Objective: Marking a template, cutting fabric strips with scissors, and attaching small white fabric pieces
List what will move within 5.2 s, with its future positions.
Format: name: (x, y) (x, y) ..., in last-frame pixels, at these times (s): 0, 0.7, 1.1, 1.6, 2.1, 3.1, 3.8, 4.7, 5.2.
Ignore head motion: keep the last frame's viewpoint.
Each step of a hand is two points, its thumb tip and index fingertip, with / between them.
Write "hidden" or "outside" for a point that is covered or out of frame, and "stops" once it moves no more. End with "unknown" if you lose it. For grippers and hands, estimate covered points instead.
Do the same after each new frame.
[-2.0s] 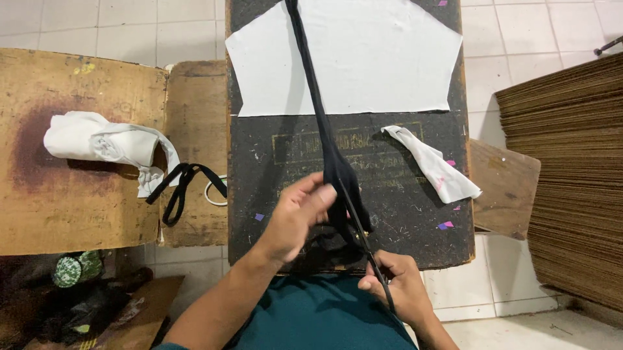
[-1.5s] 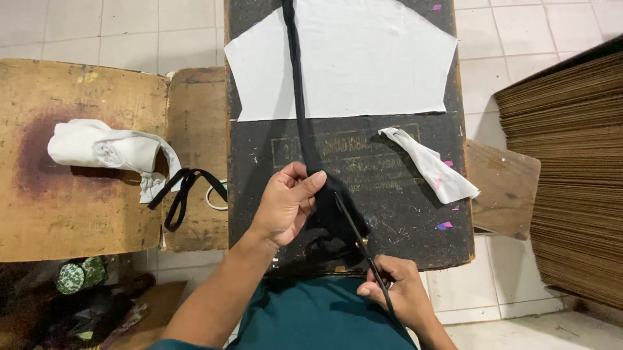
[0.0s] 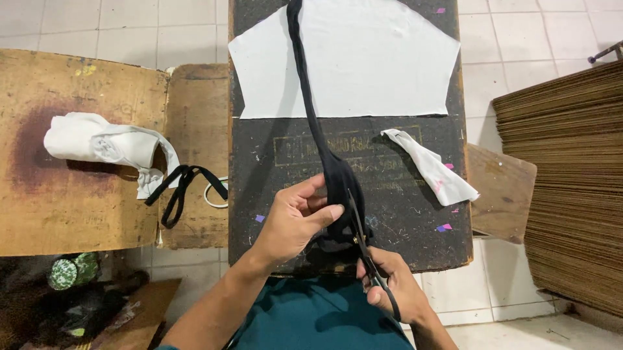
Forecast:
left hand: (343, 209)/(348, 180) (344, 215)/(343, 170) (348, 225)/(347, 173) (328, 188)/(341, 173) (327, 177)/(324, 175) (337, 204)/(346, 189) (337, 206)/(351, 192) (332, 196)/(338, 178) (326, 186)/(326, 170)
right hand: (375, 290)/(363, 279) (360, 278)/(370, 287) (368, 283)/(369, 282) (361, 282)/(373, 285) (360, 283)/(371, 282) (374, 286)/(361, 278) (362, 278)/(370, 285) (359, 275)/(375, 283) (353, 275)/(373, 282)

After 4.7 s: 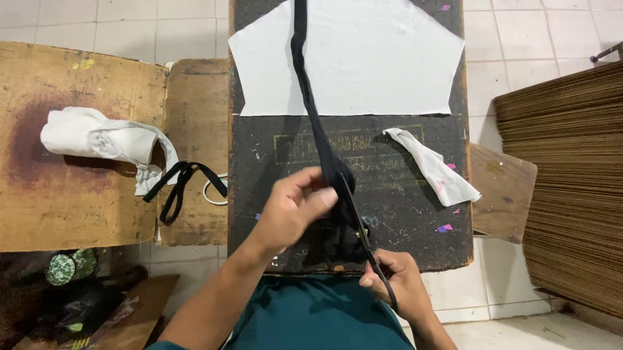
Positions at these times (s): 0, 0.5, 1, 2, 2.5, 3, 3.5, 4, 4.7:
long black fabric strip: (332, 170) (325, 169) (334, 174) (340, 180) (333, 178) (324, 169) (323, 167) (328, 170) (336, 177)
left hand: (334, 197)/(340, 178) (328, 186)/(328, 171) (340, 205)/(344, 164) (346, 226)/(346, 174) (330, 189)/(342, 176) (326, 176)/(321, 163) (320, 178)/(327, 152) (327, 184)/(330, 149) (337, 200)/(335, 160)
right hand: (360, 276)/(376, 284) (354, 276)/(374, 283) (363, 282)/(361, 276) (365, 276)/(369, 276) (356, 274)/(375, 279) (351, 276)/(373, 280) (361, 283)/(367, 281) (369, 285)/(369, 283) (359, 268)/(371, 276)

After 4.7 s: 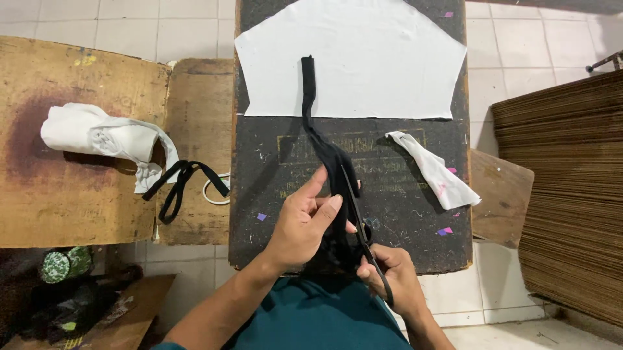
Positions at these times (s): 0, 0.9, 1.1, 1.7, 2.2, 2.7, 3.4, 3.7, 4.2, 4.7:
long black fabric strip: (340, 177) (335, 191) (332, 189) (337, 183) (338, 188) (340, 192) (334, 198) (329, 198) (333, 204) (333, 188)
left hand: (340, 200)/(338, 161) (323, 172)/(333, 172) (328, 166)/(326, 169) (338, 190)/(347, 174) (343, 204)/(353, 188) (346, 210)/(354, 195) (340, 219)/(346, 168) (318, 171)/(321, 174) (326, 184)/(338, 174) (339, 200)/(355, 180)
right hand: (360, 268)/(372, 276) (357, 272)/(374, 279) (355, 272)/(374, 278) (365, 278)/(368, 276) (367, 276)/(380, 282) (374, 280)/(373, 277) (364, 280)/(380, 281) (356, 277)/(375, 278) (355, 275)/(373, 278) (366, 282)/(365, 278)

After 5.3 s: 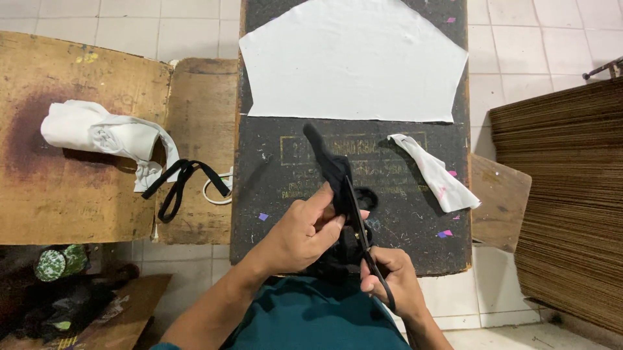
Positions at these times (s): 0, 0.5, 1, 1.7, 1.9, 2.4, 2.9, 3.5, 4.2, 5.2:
large black scissors: (362, 239) (365, 240) (363, 237) (360, 240) (361, 239) (365, 234) (370, 231) (379, 223) (367, 118) (192, 128)
long black fabric strip: (341, 199) (343, 207) (341, 194) (339, 193) (340, 194) (348, 205) (353, 209) (345, 225) (270, 270) outside
left hand: (343, 221)/(357, 196) (338, 231)/(360, 211) (342, 200)/(344, 159) (341, 203)/(348, 174) (346, 210)/(352, 182) (348, 230)/(348, 206) (332, 238)/(334, 241) (320, 250)/(328, 248) (166, 270)/(173, 253) outside
right hand: (365, 282)/(369, 283) (366, 281)/(372, 282) (360, 277)/(370, 276) (371, 285)/(362, 277) (368, 281)/(367, 283) (370, 275)/(371, 282) (375, 268)/(371, 274) (388, 269)/(370, 264) (338, 183)/(340, 191) (179, 151)/(189, 141)

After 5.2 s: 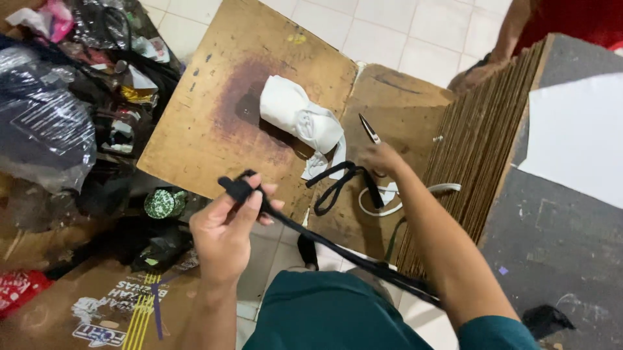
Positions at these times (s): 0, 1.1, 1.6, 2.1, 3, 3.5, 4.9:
long black fabric strip: (336, 250) hidden hidden outside outside outside outside

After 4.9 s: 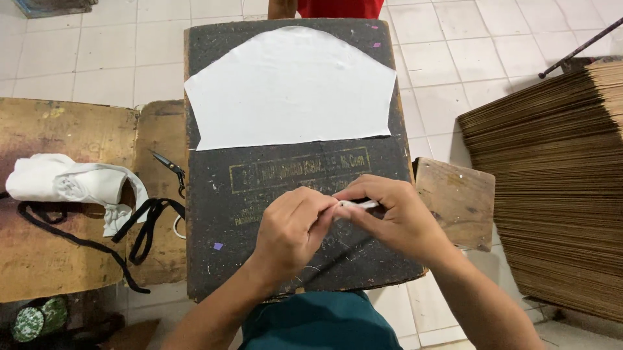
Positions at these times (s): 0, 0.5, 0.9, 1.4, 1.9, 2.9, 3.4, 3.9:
long black fabric strip: (336, 259) (360, 205) (359, 209) (336, 215) (361, 217) (363, 219) (346, 217) (353, 209)
small white fabric scrap: (352, 206) (354, 234) (357, 207) (327, 221) (343, 235) (328, 238) (322, 244) (329, 213)
left hand: (336, 205)/(336, 207) (334, 215)/(336, 213) (330, 219)/(328, 215) (334, 223)/(336, 224) (340, 234)/(348, 241) (342, 221)/(346, 213) (336, 220)/(343, 212) (356, 232)/(350, 232)
right hand: (341, 212)/(336, 203) (368, 208)/(369, 187) (361, 206)/(363, 190) (341, 227)/(336, 210) (364, 215)/(361, 212) (355, 218)/(348, 214) (355, 215)/(359, 197) (348, 216)/(346, 211)

